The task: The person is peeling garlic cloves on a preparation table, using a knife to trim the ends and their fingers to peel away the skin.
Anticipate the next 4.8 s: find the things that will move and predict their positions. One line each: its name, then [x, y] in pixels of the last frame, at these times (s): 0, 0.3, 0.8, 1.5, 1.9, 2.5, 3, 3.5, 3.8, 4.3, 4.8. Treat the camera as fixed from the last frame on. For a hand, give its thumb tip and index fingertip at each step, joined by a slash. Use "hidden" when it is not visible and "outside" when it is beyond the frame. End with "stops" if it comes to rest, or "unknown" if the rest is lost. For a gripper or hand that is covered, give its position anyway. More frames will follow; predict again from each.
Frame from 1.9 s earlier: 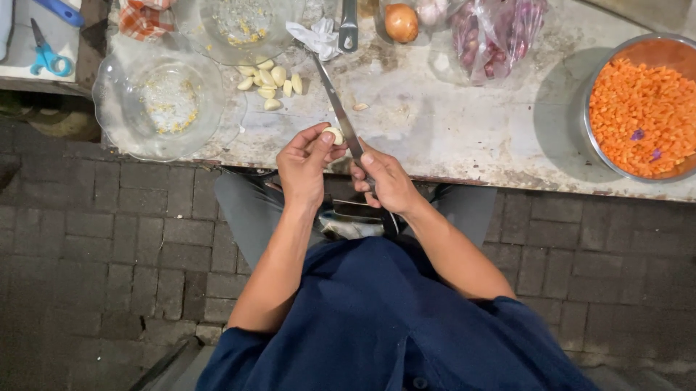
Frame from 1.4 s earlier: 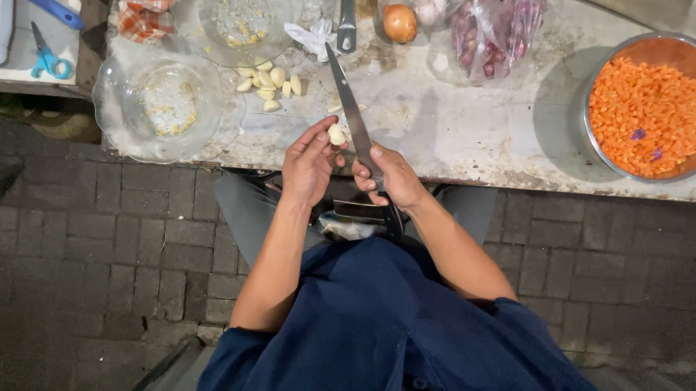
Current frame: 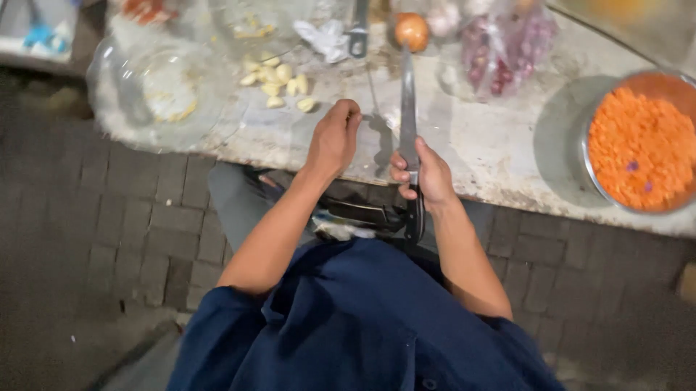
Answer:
black-handled kitchen knife: [409, 146] [321, 199] hidden hidden hidden [272, 201] [341, 167] [383, 161] [382, 161] [376, 155] [371, 158]
small garlic clove: hidden hidden hidden hidden [200, 198] [193, 202] [312, 163] [369, 157] [365, 154] [362, 147] [359, 151]
left hand: [355, 115]/[358, 114] [239, 204]/[250, 199] [222, 202]/[230, 197] [216, 199]/[226, 195] [212, 199]/[220, 186] [212, 198]/[202, 189] [319, 162]/[312, 154] [370, 152]/[371, 152] [367, 152]/[369, 154] [363, 148]/[363, 140] [362, 147]/[357, 138]
right hand: [417, 136]/[401, 157] [328, 204]/[318, 191] [258, 159]/[271, 155] [289, 159]/[288, 151] [265, 164]/[275, 157] [282, 209]/[271, 190] [349, 181]/[332, 156] [392, 173]/[376, 150] [394, 168]/[368, 164] [383, 165]/[369, 142] [378, 171]/[371, 144]

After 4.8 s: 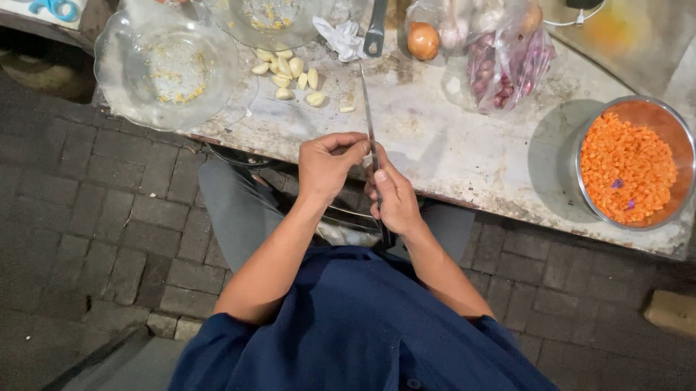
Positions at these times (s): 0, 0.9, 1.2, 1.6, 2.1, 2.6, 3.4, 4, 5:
small garlic clove: [368, 147] [347, 142] [356, 141] [361, 139] [360, 140] [361, 141] [363, 142] [363, 140] [358, 134]
left hand: [368, 145]/[364, 136] [346, 145]/[344, 136] [353, 143]/[349, 134] [357, 142]/[353, 135] [357, 145]/[355, 142] [357, 145]/[353, 140] [360, 149]/[359, 144] [360, 145]/[357, 140] [355, 139]/[354, 128]

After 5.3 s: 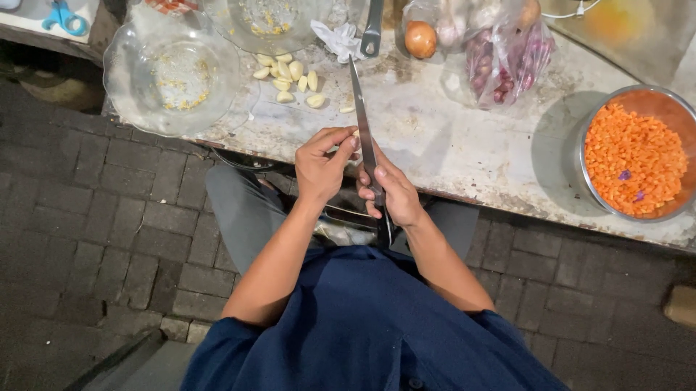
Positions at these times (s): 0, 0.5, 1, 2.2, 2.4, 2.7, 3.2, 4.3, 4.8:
black-handled kitchen knife: [368, 152] [368, 149] [363, 152] [363, 153] [361, 151] [366, 161] [362, 157] [391, 132] [392, 114]
small garlic clove: [356, 134] [356, 135] [353, 132] [343, 138] [343, 136] [349, 132] [349, 135] [364, 127] [374, 127]
left hand: [354, 138]/[353, 130] [350, 138]/[352, 131] [351, 134]/[347, 126] [340, 141]/[340, 132] [340, 139]/[341, 132] [345, 135]/[343, 126] [349, 138]/[348, 127] [366, 133]/[361, 122] [376, 129]/[377, 123]
right hand: [376, 165]/[364, 135] [377, 160]/[364, 134] [371, 162]/[364, 135] [371, 157]/[358, 137] [370, 159]/[362, 137] [370, 163]/[364, 136] [368, 164]/[361, 137] [381, 142]/[375, 135] [376, 125]/[378, 130]

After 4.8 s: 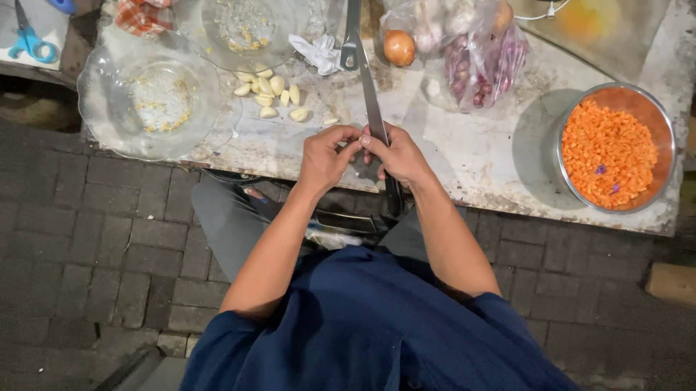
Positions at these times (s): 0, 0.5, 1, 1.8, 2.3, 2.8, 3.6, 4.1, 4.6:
black-handled kitchen knife: [376, 124] [375, 123] [380, 123] [391, 127] [382, 125] [382, 128] [379, 129] [376, 126] [373, 121]
small garlic clove: [360, 138] [360, 137] [361, 136] hidden hidden hidden hidden hidden [339, 128]
left hand: [362, 140]/[363, 134] [363, 141]/[361, 135] [359, 137]/[362, 138] [340, 129]/[347, 127] [363, 142]/[367, 134] [358, 138]/[361, 141] [352, 142]/[356, 142] [351, 142]/[354, 145] [350, 145]/[355, 148]

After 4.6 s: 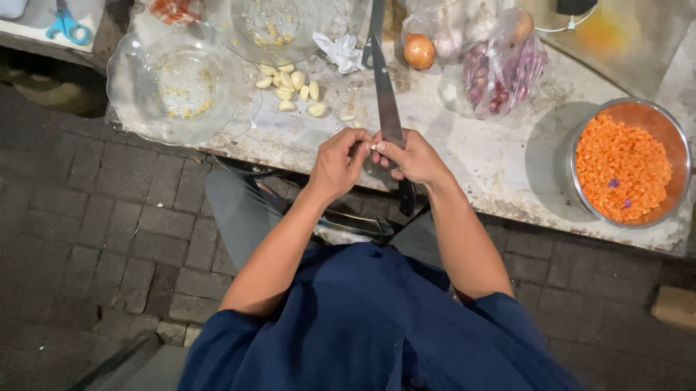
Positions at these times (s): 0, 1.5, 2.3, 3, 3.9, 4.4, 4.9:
black-handled kitchen knife: [389, 119] [343, 119] [335, 120] [334, 128] [422, 153] [471, 271] [453, 185]
left hand: [366, 141]/[371, 145] [320, 129]/[324, 129] [309, 138]/[309, 132] [313, 146]/[320, 146] [266, 173]/[266, 182] [362, 127]/[364, 126] [355, 121]/[354, 121]
right hand: [375, 144]/[376, 145] [335, 126]/[333, 135] [321, 131]/[319, 134] [323, 151]/[324, 156] [396, 166]/[392, 159] [460, 259]/[444, 249] [457, 184]/[447, 165]

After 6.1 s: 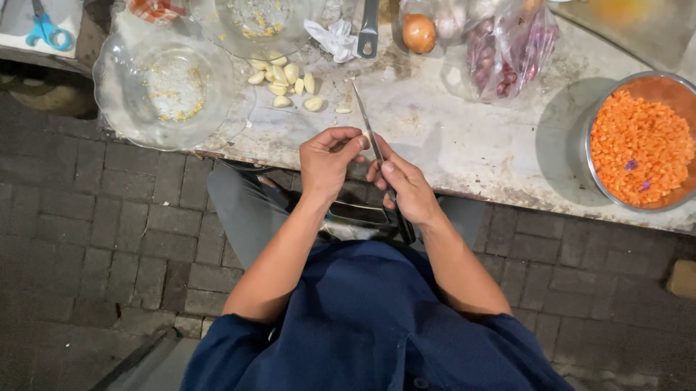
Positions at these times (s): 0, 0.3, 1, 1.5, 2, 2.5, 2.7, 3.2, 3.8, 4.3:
small garlic clove: [364, 137] [367, 137] [365, 136] [362, 137] [328, 126] [352, 130] [356, 133] [354, 133] [354, 136] [349, 134]
left hand: [364, 138]/[358, 132] [366, 139]/[358, 132] [360, 140]/[357, 133] [354, 136]/[354, 130] [326, 130]/[323, 122] [351, 134]/[345, 125] [356, 138]/[349, 129] [354, 139]/[349, 131] [355, 143]/[350, 134] [349, 142]/[343, 130]
right hand: [386, 163]/[376, 138] [386, 163]/[376, 139] [387, 158]/[374, 136] [387, 157]/[376, 134] [398, 152]/[388, 130] [377, 156]/[366, 131] [380, 155]/[369, 132] [382, 156]/[368, 133] [378, 160]/[369, 137] [376, 162]/[367, 136]

